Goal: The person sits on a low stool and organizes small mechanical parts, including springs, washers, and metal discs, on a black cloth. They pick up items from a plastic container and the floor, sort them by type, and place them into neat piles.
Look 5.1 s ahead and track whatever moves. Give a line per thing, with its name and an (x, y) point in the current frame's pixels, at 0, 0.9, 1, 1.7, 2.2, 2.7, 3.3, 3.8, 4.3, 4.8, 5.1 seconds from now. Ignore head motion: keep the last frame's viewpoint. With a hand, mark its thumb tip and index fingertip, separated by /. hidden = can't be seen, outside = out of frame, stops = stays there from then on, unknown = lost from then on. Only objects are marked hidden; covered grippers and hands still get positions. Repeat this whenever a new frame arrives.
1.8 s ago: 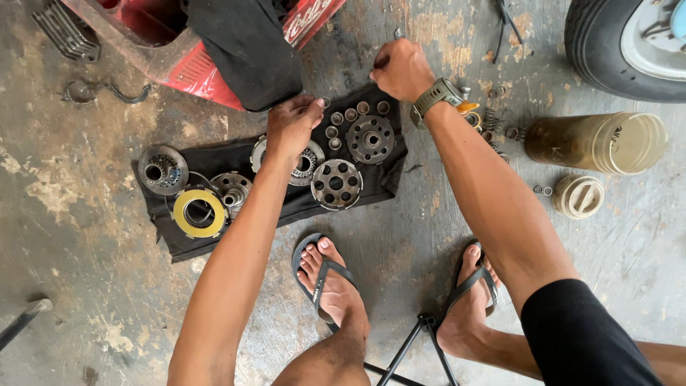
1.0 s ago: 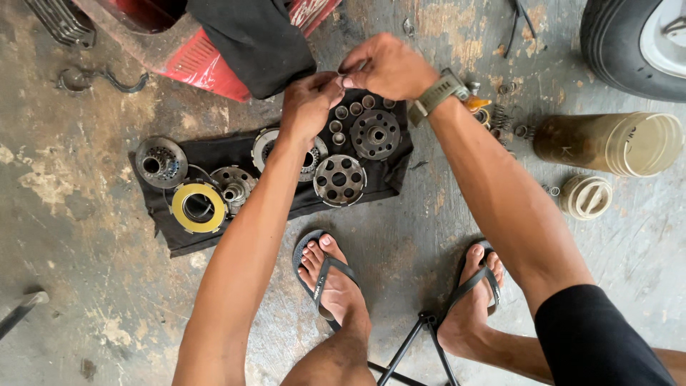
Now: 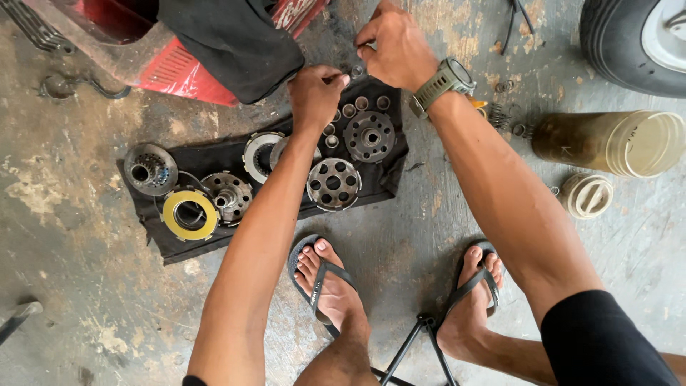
small metal spring: (345, 77) (331, 83) (333, 86) hidden hidden (333, 87) stops
steel coil spring: hidden hidden hidden hidden (544, 92) (517, 97) (513, 100) (520, 102) (537, 117) (501, 119) (492, 122)
left hand: (348, 78)/(344, 77) (334, 81)/(330, 77) (329, 78)/(328, 76) (421, 74)/(412, 66) (537, 78)/(523, 72) (490, 106)/(493, 101) (485, 97)/(492, 97) (495, 112)/(503, 109) (504, 116)/(516, 112) (491, 134)/(491, 121) (481, 131)/(487, 126)
right hand: (362, 48)/(359, 47) (508, 26)/(496, 21) (509, 33)/(494, 29) (500, 76)/(499, 44) (536, 100)/(531, 79) (521, 121)/(521, 113) (522, 90)/(519, 89) (518, 105)/(522, 97) (522, 132)/(533, 92) (493, 126)/(502, 87) (488, 135)/(502, 90)

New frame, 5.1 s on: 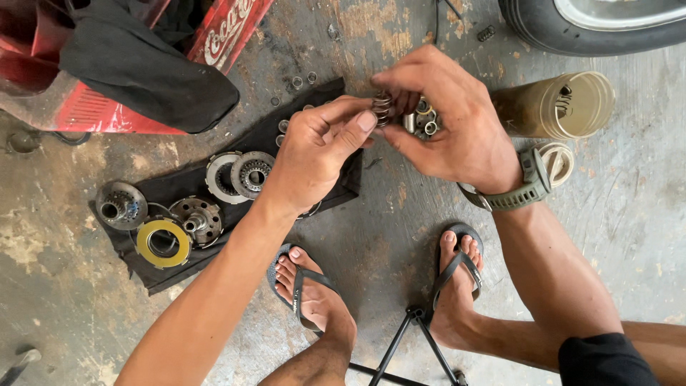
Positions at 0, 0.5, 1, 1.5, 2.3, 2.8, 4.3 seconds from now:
steel coil spring: (382, 109) (359, 111) (344, 111) (293, 79) (290, 92) (294, 97) (294, 97)
left hand: (373, 119)/(387, 114) (344, 100)/(363, 116) (338, 110)/(356, 108) (296, 92)/(303, 73) (297, 101)/(291, 87) (295, 107)/(286, 83) (444, 159)/(437, 141)
right hand: (379, 122)/(375, 79) (362, 109)/(355, 87) (351, 123)/(334, 91) (316, 103)/(301, 61) (405, 83)/(404, 41) (512, 58)/(527, 38) (457, 135)/(450, 121)

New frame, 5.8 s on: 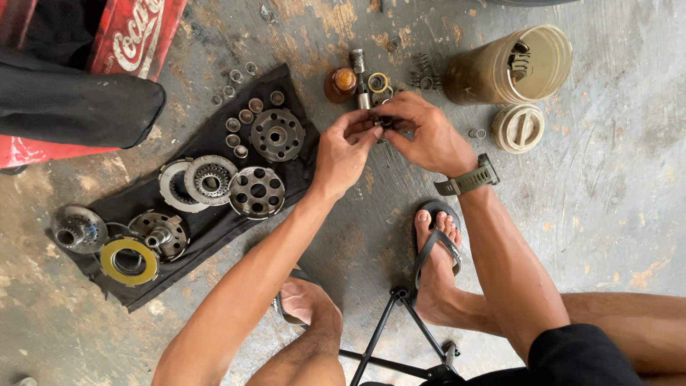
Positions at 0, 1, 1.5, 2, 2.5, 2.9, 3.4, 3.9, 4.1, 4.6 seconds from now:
dark coil spring: (388, 121) (388, 115) (393, 109) (406, 101) (398, 96) (373, 119) (372, 117) (370, 120) (371, 120) (360, 124)
dark coil spring: (378, 122) (380, 115) (370, 111) (369, 120) (368, 124) (361, 114) (364, 112) (358, 115) (359, 116) (353, 121)
left hand: (382, 129)/(370, 111) (385, 128)/(379, 112) (370, 123)/(368, 100) (365, 130)/(364, 111) (363, 135)/(363, 110) (360, 127)/(358, 104) (364, 125)/(365, 107) (361, 128)/(360, 108) (361, 129)/(360, 108) (360, 139)/(358, 116)
right hand: (386, 132)/(376, 108) (392, 128)/(389, 103) (390, 120)/(381, 94) (393, 118)/(398, 87) (390, 103)/(387, 83) (364, 126)/(361, 106) (372, 125)/(371, 103) (366, 130)/(369, 113) (366, 128)/(371, 112) (373, 131)/(369, 130)

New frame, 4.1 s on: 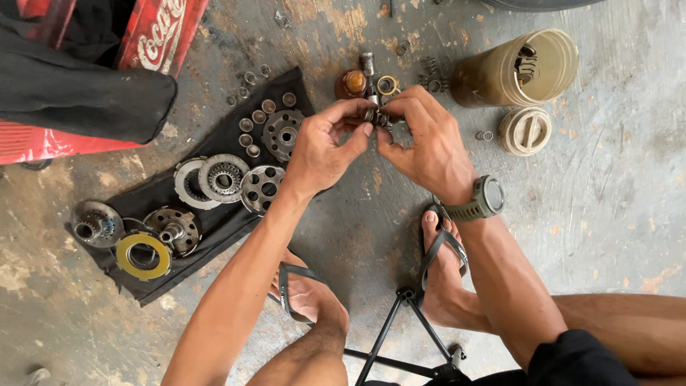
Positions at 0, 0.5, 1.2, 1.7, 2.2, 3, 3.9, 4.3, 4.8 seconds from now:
dark coil spring: (383, 119) (371, 122) (382, 128) (398, 107) (388, 116) (298, 105) (275, 62) stops
dark coil spring: (371, 115) (365, 120) (377, 126) (379, 146) (376, 138) stops
left hand: (372, 128)/(371, 108) (371, 137)/(369, 115) (387, 149)/(379, 127) (388, 152)/(384, 140) (359, 130)/(360, 119) (286, 162)/(298, 153) (261, 192)/(270, 177) (276, 176)/(289, 163) (318, 161)/(330, 147)
right hand: (377, 127)/(382, 111) (383, 129)/(379, 129) (402, 109)/(396, 141) (399, 105)/(401, 118) (371, 130)/(398, 117) (275, 108)/(285, 95) (285, 70)/(269, 49) (387, 62)/(383, 43) (418, 99)/(428, 82)

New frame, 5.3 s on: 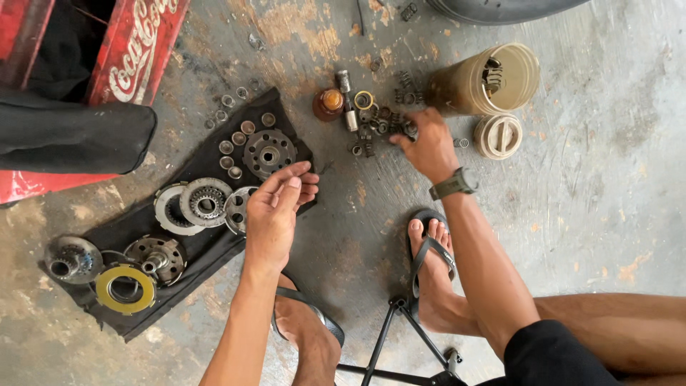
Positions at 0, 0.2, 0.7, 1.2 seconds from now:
short coil spring: (409, 130) (407, 131) (397, 125) (410, 107)
right hand: (394, 136)/(406, 117) (391, 136)/(407, 121) (388, 137)/(400, 112) (403, 114)/(411, 102)

